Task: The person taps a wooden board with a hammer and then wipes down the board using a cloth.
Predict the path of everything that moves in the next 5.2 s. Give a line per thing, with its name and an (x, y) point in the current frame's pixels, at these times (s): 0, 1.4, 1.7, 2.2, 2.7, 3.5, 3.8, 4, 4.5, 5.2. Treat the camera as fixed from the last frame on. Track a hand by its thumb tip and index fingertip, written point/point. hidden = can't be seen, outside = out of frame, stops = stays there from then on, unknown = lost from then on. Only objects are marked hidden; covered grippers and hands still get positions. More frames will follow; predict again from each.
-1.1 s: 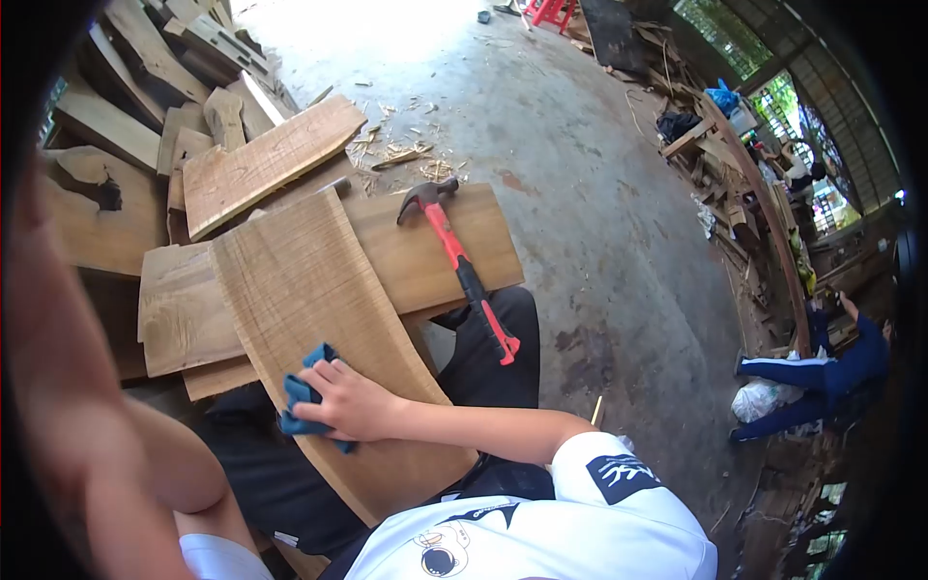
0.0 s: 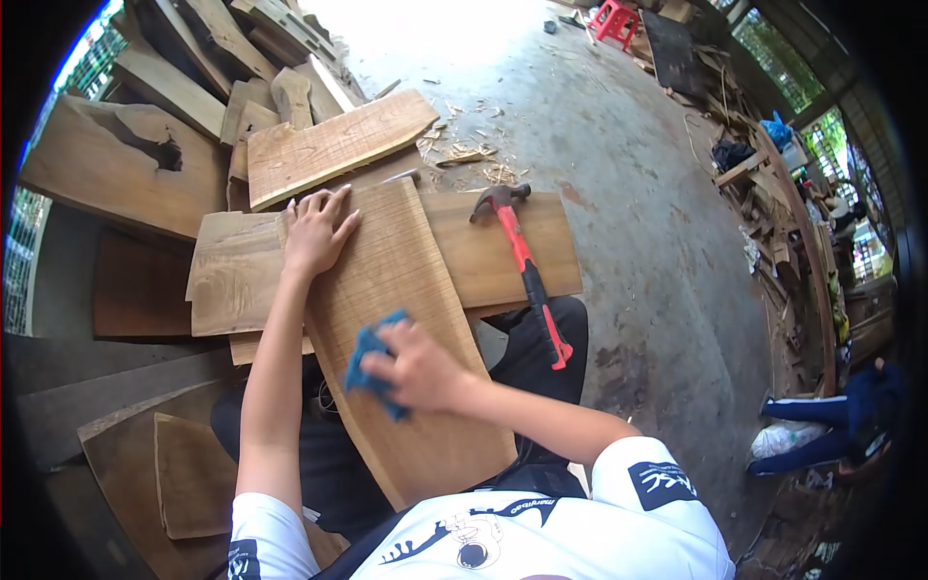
blue cloth: (374, 362) (368, 331) (363, 370) (372, 366) (382, 390) (441, 431) (429, 421) (431, 438) (444, 421) (385, 366)
left hand: (357, 216)/(344, 187) (367, 326)/(353, 265) (390, 386)/(363, 343) (389, 393)/(376, 380) (400, 417)/(386, 408) (442, 449)/(434, 440) (434, 442)/(423, 433) (436, 460)/(428, 450) (453, 440)/(443, 427) (355, 342)/(361, 319)
right hand: (384, 380)/(371, 361) (380, 333)/(388, 285) (394, 307)/(366, 315) (334, 270)/(337, 237) (337, 273)/(341, 239) (337, 274)/(340, 239) (337, 275)/(341, 239) (337, 274)/(340, 239) (338, 273)/(340, 242) (385, 398)/(369, 332)

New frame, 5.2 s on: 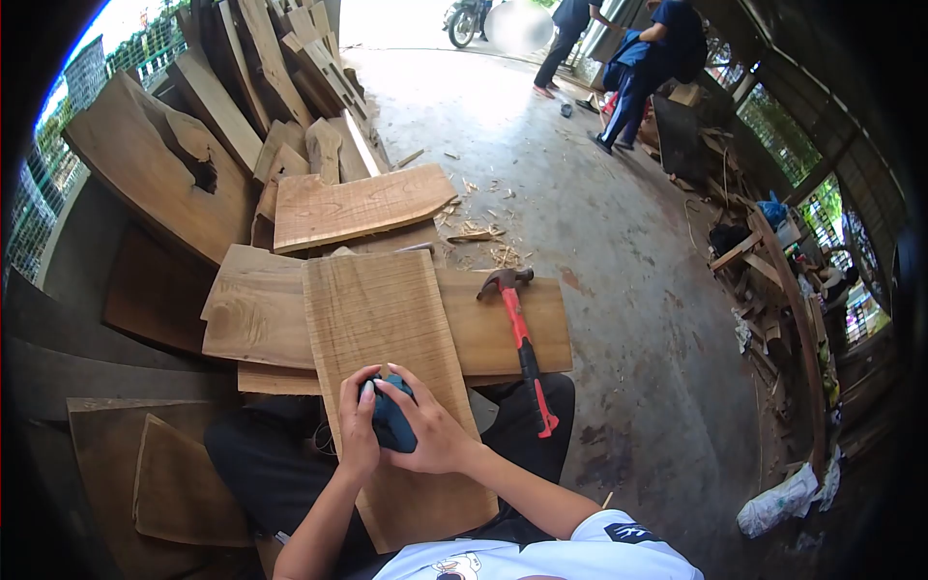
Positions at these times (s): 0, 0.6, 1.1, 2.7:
blue cloth: (392, 413) (430, 350) (391, 382) (392, 425)
left hand: (368, 389)/(374, 370) (350, 377)/(342, 350) stops
right hand: (386, 443)/(382, 382) (422, 379)/(424, 334) (394, 407)/(383, 376) (402, 446)/(385, 421)

